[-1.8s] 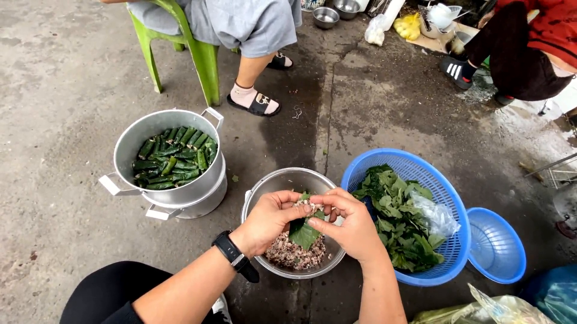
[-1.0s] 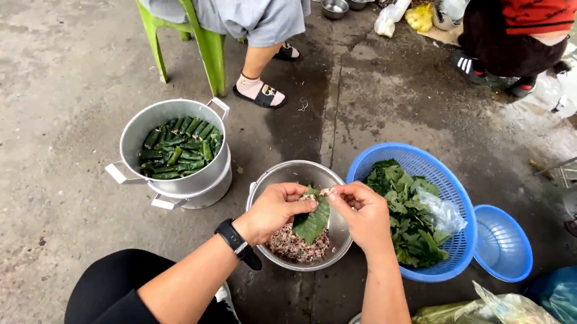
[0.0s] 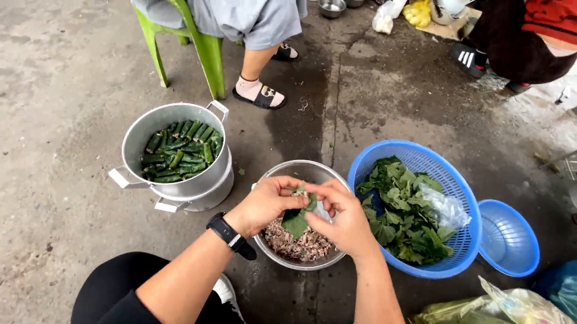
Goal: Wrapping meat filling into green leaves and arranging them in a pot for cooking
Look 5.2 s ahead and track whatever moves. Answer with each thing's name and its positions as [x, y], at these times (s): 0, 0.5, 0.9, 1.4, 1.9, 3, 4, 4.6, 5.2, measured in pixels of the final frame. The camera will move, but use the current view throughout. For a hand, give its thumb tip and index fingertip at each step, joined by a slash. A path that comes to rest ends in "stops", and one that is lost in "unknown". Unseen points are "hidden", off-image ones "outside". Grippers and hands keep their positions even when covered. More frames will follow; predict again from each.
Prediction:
green leaf with meat filling: [298, 213] [303, 219] [304, 216] [308, 222] [310, 217] [310, 208] [316, 210] stops
left hand: [311, 200]/[310, 188] [311, 205]/[310, 194] [314, 201]/[311, 193] [314, 206]/[312, 199] [310, 197]/[311, 193] [314, 212]/[312, 190] [316, 210]/[316, 198] [318, 207]/[318, 194] [317, 196]/[319, 196]
right hand: [305, 216]/[306, 186] [305, 206]/[305, 195] [306, 218]/[310, 188] [306, 214]/[305, 196] [311, 210]/[312, 195] [308, 205]/[311, 190] [315, 212]/[319, 200] [316, 211]/[321, 192] [318, 211]/[322, 199]

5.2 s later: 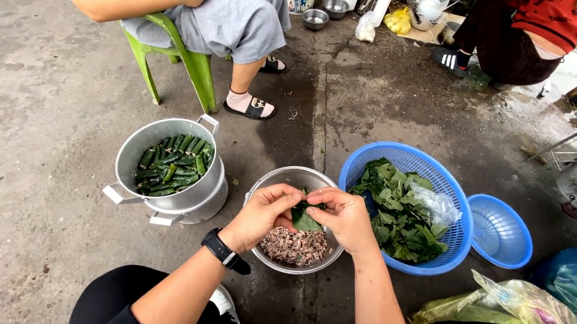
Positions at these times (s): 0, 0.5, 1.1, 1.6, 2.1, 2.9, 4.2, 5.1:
left hand: [301, 197]/[304, 197] [305, 213]/[304, 199] stops

